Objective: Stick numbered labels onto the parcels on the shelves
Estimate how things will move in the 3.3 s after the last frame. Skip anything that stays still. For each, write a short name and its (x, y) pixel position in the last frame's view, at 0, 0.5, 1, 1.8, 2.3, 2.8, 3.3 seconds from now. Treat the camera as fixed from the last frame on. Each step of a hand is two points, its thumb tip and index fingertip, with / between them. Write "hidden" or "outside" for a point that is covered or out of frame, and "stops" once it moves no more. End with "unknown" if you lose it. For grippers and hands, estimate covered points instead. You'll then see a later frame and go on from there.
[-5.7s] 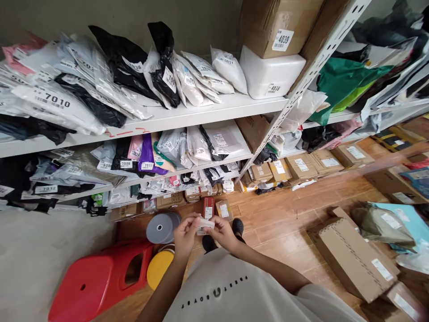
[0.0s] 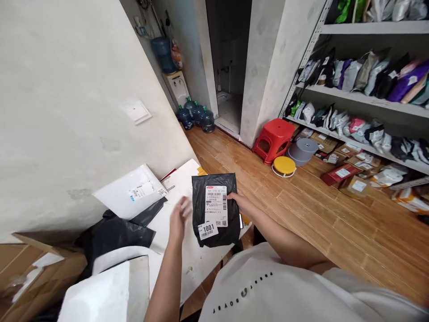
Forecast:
black plastic parcel labelled 1001: (215, 209) (192, 223) (206, 197) outside outside outside outside
smartphone: (244, 218) (221, 220) (318, 254) outside outside outside outside
left hand: (185, 206)/(184, 200) (180, 215)/(178, 210) (204, 198)/(202, 192) outside outside outside outside
right hand: (226, 197)/(223, 192) (226, 232)/(222, 209) unknown

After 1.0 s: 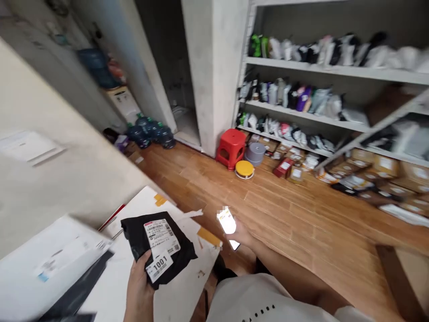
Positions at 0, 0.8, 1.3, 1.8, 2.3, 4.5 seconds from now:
black plastic parcel labelled 1001: (160, 245) (426, 228) outside outside outside outside
smartphone: (282, 263) outside outside outside outside outside
left hand: (155, 249)/(153, 240) (428, 224)/(411, 216) outside outside outside outside

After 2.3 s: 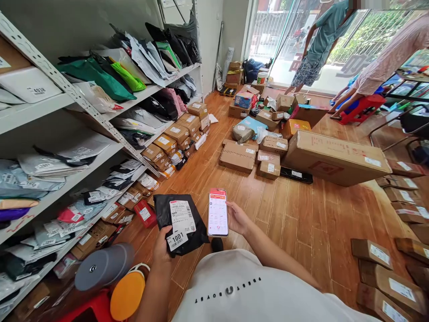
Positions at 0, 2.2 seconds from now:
black plastic parcel labelled 1001: (180, 223) (192, 195)
left hand: (173, 227)/(177, 219) (187, 197)/(192, 194)
right hand: (225, 203)/(217, 203) (210, 189)/(205, 195)

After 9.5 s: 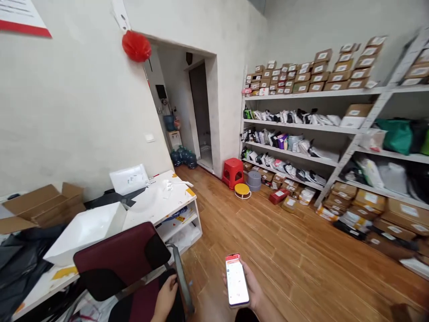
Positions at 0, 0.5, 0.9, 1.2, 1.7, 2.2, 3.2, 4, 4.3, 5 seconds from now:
smartphone: (236, 280) (202, 188) (185, 178) (178, 173) hidden hidden hidden hidden hidden hidden
long white strip of numbered labels: (163, 197) (163, 197) (160, 196) (176, 181) (216, 172) (261, 169) (300, 159) (303, 177) (303, 187) (302, 185)
left hand: (179, 280)/(179, 275) (184, 196)/(181, 193) (171, 180)/(167, 181) (175, 171)/(177, 169) (207, 157)/(210, 154) (260, 155)/(262, 155) (305, 140)/(305, 142) (310, 165)/(310, 164) (309, 169)/(307, 169) (305, 174)/(307, 171)
right hand: (239, 259)/(229, 271) (202, 185)/(199, 190) unknown

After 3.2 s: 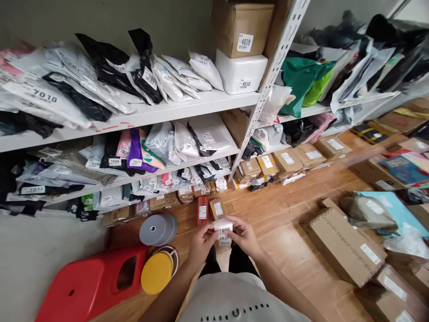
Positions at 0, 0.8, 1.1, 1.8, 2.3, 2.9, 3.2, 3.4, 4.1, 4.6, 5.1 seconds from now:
long white strip of numbered labels: (223, 234) (216, 191) (219, 194) (214, 187) (214, 189) (215, 190) (214, 193) (214, 193) (209, 193) stops
left hand: (219, 231)/(220, 229) (213, 173)/(212, 171) (210, 169)/(207, 169) (211, 178)/(210, 173) (205, 177)/(206, 172) (206, 169)/(207, 169) (207, 169)/(207, 169) (207, 172)/(207, 172) stops
right hand: (225, 232)/(224, 217) (222, 170)/(223, 173) (216, 176)/(216, 177) (214, 173)/(213, 168) (213, 172)/(212, 170) (215, 178)/(215, 179) (211, 179)/(213, 182) (210, 181)/(211, 182) (207, 178)/(206, 179) (205, 174)/(206, 176) unknown

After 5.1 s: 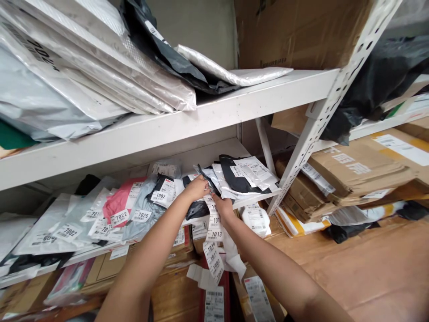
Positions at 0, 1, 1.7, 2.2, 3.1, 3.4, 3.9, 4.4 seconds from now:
long white strip of numbered labels: (220, 242) (235, 241) (224, 239) (221, 237) (220, 239) (228, 242) (248, 240) (248, 241)
left hand: (210, 190)/(208, 190) (205, 192)/(211, 194) (206, 196)/(210, 198) (210, 190)/(210, 190) (212, 188)/(210, 188) (212, 189)/(208, 181) (223, 196)/(229, 197) (225, 198)/(228, 192)

